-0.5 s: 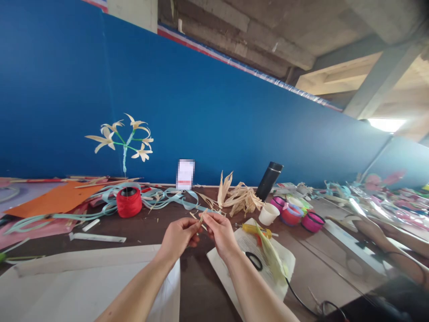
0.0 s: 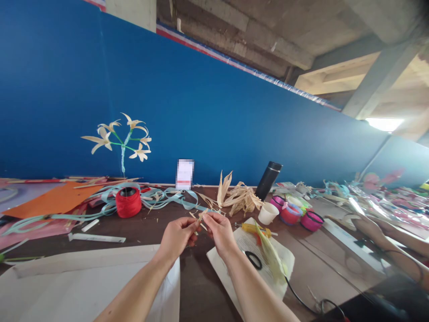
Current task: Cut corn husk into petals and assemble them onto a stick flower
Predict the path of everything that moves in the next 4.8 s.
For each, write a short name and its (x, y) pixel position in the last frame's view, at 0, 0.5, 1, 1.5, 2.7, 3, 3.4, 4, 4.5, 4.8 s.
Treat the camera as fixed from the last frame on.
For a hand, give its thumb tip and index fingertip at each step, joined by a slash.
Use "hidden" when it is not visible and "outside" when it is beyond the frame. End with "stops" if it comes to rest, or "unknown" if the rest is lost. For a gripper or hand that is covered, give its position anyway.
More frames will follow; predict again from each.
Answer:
right hand: (205, 214)/(201, 217) (202, 217)/(200, 220) (203, 217)/(200, 219) (213, 208)/(209, 206) (204, 217)/(202, 224) (204, 217)/(200, 222) stops

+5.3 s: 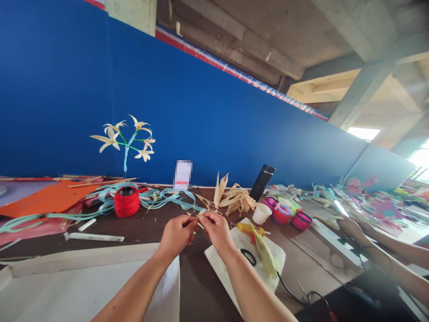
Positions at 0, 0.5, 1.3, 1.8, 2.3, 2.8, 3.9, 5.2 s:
yellow hot glue gun: (249, 230) (249, 230) (249, 230) (249, 230) (249, 230) (249, 230) (258, 225) (223, 233)
pale green corn husk: (265, 253) (265, 253) (265, 253) (265, 253) (266, 253) (257, 238) (244, 249) (244, 249)
right hand: (201, 216)/(199, 221) (202, 214)/(199, 220) (212, 210)/(208, 209) (270, 226)/(266, 226) (261, 238)/(265, 241) (253, 233)/(252, 233) (258, 230)/(256, 234) (214, 246)/(212, 249)

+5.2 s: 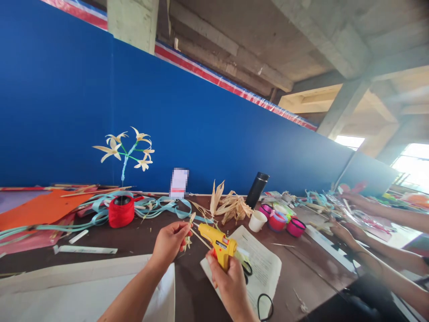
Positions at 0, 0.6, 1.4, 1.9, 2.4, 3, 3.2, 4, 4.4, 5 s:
right hand: (210, 255)/(208, 259) (209, 255)/(206, 260) (209, 254)/(207, 261) (209, 255)/(207, 260) (210, 254)/(209, 262) (209, 255)/(209, 261) (209, 254)/(208, 263) (209, 256)/(209, 263) (209, 254)/(209, 256) (216, 247)/(216, 250)

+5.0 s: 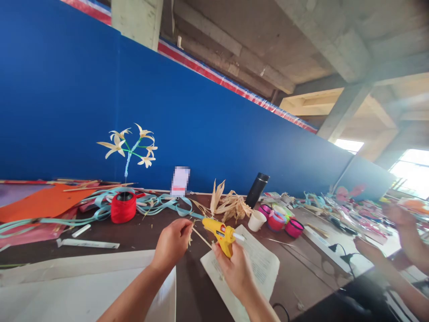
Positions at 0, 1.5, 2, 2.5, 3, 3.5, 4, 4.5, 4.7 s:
yellow hot glue gun: (221, 233) (238, 250) stops
right hand: (217, 244)/(217, 247) (235, 230)/(231, 231) (199, 213)/(197, 217) (200, 216)/(197, 219) (200, 217)/(197, 220) (200, 217)/(197, 220) (200, 218)/(195, 219) (198, 221)/(194, 221) (198, 221)/(193, 221)

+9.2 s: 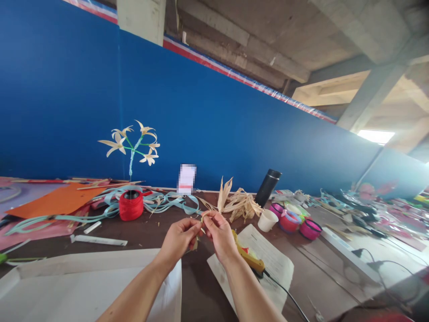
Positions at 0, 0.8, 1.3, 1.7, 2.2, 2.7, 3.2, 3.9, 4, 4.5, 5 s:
left hand: (203, 223)/(202, 231) (195, 223)/(199, 224) (196, 226)/(201, 225) (196, 225)/(199, 227) (199, 230)/(202, 230) (198, 227)/(201, 230) (197, 226)/(200, 227) (198, 226)/(201, 227) (198, 226)/(202, 225) stops

